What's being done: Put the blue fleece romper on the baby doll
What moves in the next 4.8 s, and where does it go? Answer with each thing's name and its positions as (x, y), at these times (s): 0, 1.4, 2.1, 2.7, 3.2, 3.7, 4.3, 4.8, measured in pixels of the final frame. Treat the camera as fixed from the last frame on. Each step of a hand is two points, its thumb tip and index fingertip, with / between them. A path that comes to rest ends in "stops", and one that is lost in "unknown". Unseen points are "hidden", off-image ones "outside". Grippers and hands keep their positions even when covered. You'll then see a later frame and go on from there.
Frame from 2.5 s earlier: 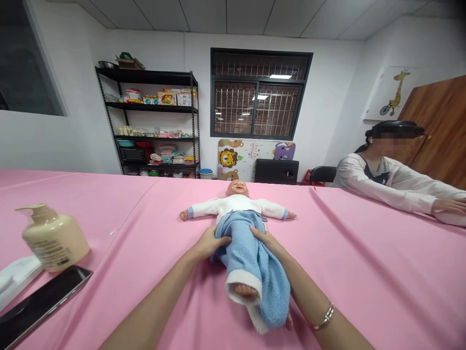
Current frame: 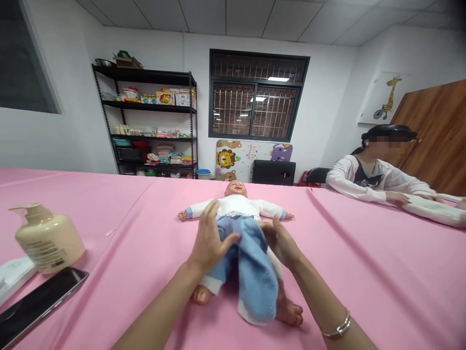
blue fleece romper: (244, 255) (254, 279) (238, 283) (238, 273) (252, 266) (251, 260) (245, 251) (244, 251)
left hand: (239, 235)/(220, 204) (244, 263)/(251, 273) (240, 257)/(241, 247) (230, 238)/(230, 236) (245, 247)/(242, 245) (242, 239)/(243, 233) (243, 227)/(248, 222) (245, 226)/(245, 225)
right hand: (273, 214)/(250, 227) (280, 215)/(267, 208) (247, 240)/(251, 213) (250, 259)/(237, 227) (260, 226)/(254, 221) unknown

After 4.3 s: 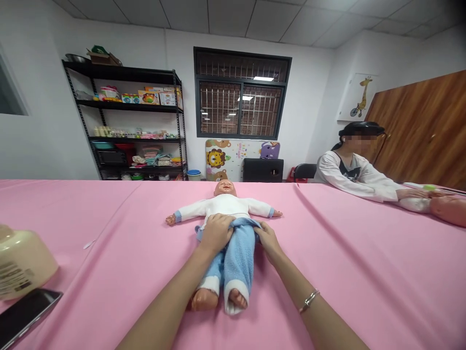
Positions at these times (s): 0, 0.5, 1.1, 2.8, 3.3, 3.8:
blue fleece romper: (235, 253) (234, 253) (227, 254) (224, 241) (226, 243) (226, 246)
left hand: (232, 228)/(236, 223) (234, 228)/(234, 226) (221, 235)/(220, 220) (207, 220)/(207, 220) (210, 221)/(217, 225) (205, 227)/(204, 228)

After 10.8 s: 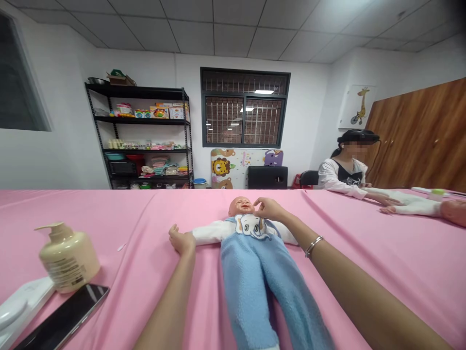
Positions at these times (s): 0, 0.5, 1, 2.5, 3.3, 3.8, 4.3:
blue fleece romper: (255, 261) (252, 258) (254, 260) (241, 254) stops
left hand: (185, 233)/(177, 224) (230, 223)/(227, 233) (230, 226)/(227, 233) (273, 229)/(274, 217) (275, 230)/(275, 225) (275, 231)/(275, 226) (273, 225)/(271, 207)
right hand: (255, 214)/(255, 208) (273, 235)/(271, 232) (281, 224)/(285, 232) (280, 235)/(280, 226) (297, 230)/(291, 218) (295, 226)/(309, 211) (282, 221)/(276, 214)

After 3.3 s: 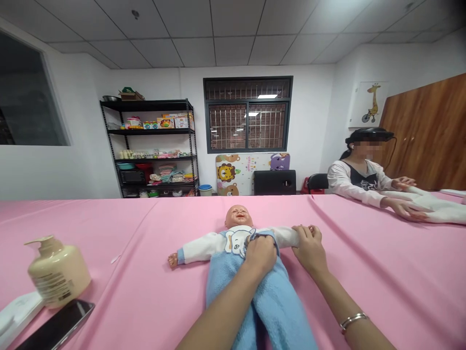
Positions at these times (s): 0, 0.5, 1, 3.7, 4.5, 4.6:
blue fleece romper: (234, 270) (234, 271) (234, 271) (259, 274) (250, 274) (250, 275)
left hand: (272, 244)/(273, 237) (272, 245)/(273, 239) (269, 238)/(268, 218) (259, 220)/(256, 212) (233, 238)/(229, 250) (234, 242)/(230, 253)
right hand: (299, 243)/(292, 229) (296, 239)/(313, 222) (279, 234)/(274, 226) (262, 226)/(258, 221) (280, 238)/(274, 241) (277, 237)/(275, 247)

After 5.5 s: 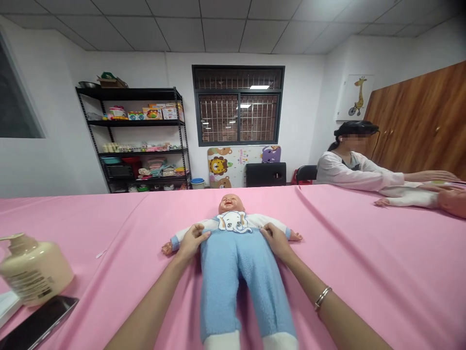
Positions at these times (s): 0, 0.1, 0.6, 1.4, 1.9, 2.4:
left hand: (210, 234)/(205, 230) (210, 237)/(207, 233) (208, 242)/(210, 237) stops
right hand: (260, 232)/(263, 237) (261, 233)/(264, 237) outside/(215, 349) (238, 240)/(237, 224) (246, 237)/(244, 226) (249, 233)/(248, 229)

